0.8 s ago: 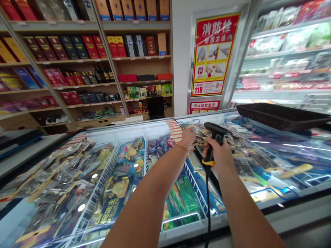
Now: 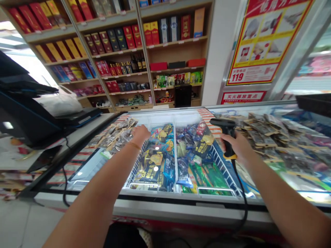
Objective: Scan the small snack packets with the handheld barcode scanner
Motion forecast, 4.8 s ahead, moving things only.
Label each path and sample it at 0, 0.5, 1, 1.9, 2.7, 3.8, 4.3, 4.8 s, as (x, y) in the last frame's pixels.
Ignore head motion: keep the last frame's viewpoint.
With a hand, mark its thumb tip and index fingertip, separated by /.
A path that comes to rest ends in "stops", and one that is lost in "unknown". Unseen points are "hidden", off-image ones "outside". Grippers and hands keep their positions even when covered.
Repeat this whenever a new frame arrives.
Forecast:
black handheld barcode scanner: (226, 129) (219, 133) (215, 135) (208, 138) (204, 141) (327, 130) (303, 126) (225, 126)
small clear snack packet with tan edges: hidden (127, 128) (180, 137) (174, 131) (175, 131) hidden hidden hidden
left hand: (152, 133)/(145, 128) (137, 138)/(127, 125) (187, 143)/(178, 127) (180, 136)/(172, 127) (176, 132)/(170, 130) unknown
right hand: (218, 135)/(224, 134) (210, 139)/(218, 139) (208, 142)/(214, 141) (203, 146)/(208, 145) (201, 151)/(203, 150) (309, 135)/(320, 137) (289, 132)/(297, 134) (217, 132)/(224, 131)

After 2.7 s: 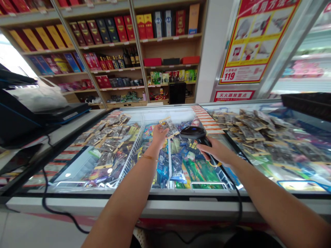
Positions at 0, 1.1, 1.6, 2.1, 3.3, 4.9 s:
black handheld barcode scanner: (198, 136) (310, 124) (289, 121) (219, 121) (195, 132) (190, 133)
small clear snack packet with tan edges: hidden hidden hidden hidden (139, 131) (162, 126)
right hand: (195, 146)/(197, 145) (295, 129)/(303, 131) (277, 126)/(284, 128) (210, 126)/(217, 126) (189, 136)/(194, 135) (184, 139)/(188, 138)

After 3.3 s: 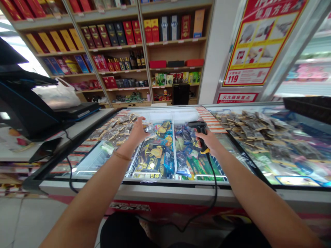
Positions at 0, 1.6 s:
small clear snack packet with tan edges: (148, 128) (169, 124)
left hand: (149, 135)/(146, 121) (169, 127)/(167, 123)

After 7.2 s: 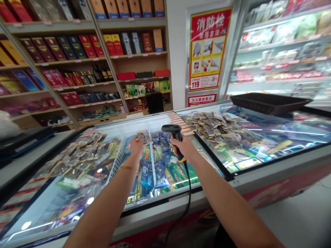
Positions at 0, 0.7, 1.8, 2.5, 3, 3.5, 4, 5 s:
black handheld barcode scanner: (175, 134) (248, 124) (175, 136) (174, 137) (174, 138) (170, 140) (167, 142) (181, 132)
small clear snack packet with tan edges: (143, 137) (198, 114) hidden hidden hidden hidden hidden hidden
small clear snack packet with tan edges: hidden hidden hidden (98, 158) (134, 133) (140, 134) (147, 134) (149, 133)
left hand: (145, 138)/(140, 135) (202, 110)/(198, 109) (108, 148)/(100, 147) (99, 152)/(85, 151) (137, 133)/(134, 134) unknown
right hand: (170, 140)/(174, 139) (238, 128)/(242, 130) (169, 141)/(175, 141) (169, 143)/(174, 143) (169, 145)/(174, 144) (166, 149)/(170, 147) (165, 151)/(168, 149) (177, 137)/(179, 137)

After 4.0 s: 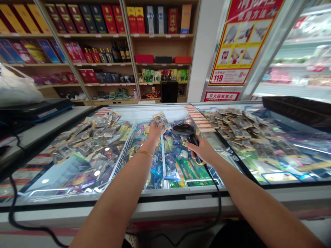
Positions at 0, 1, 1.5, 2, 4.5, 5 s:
black handheld barcode scanner: (188, 134) (207, 125) (309, 124) (292, 127) (185, 134) (185, 135)
small clear snack packet with tan edges: (162, 122) (164, 121) (222, 102) hidden hidden hidden
left hand: (163, 123)/(160, 123) (165, 122)/(162, 121) (227, 104)/(222, 100) (216, 104)/(214, 101) unknown
right hand: (184, 143)/(187, 141) (201, 130)/(203, 131) (293, 128)/(296, 130) (279, 130)/(282, 132) (181, 145)/(185, 144) (181, 145)/(184, 144)

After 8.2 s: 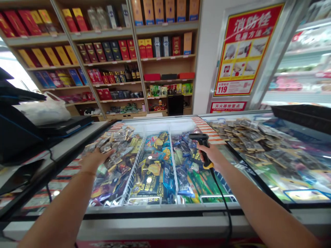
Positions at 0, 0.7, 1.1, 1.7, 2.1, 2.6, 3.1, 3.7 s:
black handheld barcode scanner: (201, 141) (199, 143) (199, 144) (203, 142) (202, 142) (193, 146) stops
small clear snack packet with tan edges: hidden (130, 134) (129, 149) (152, 139) (173, 133) (171, 132) stops
left hand: (115, 149)/(100, 150) (135, 137)/(127, 135) (135, 153)/(124, 152) (155, 139)/(151, 140) (173, 133)/(170, 135) (172, 134)/(169, 135) unknown
right hand: (196, 146)/(198, 147) (194, 149)/(197, 149) (194, 149)/(197, 149) (196, 146)/(199, 147) (195, 148)/(199, 148) (190, 155)/(192, 153) stops

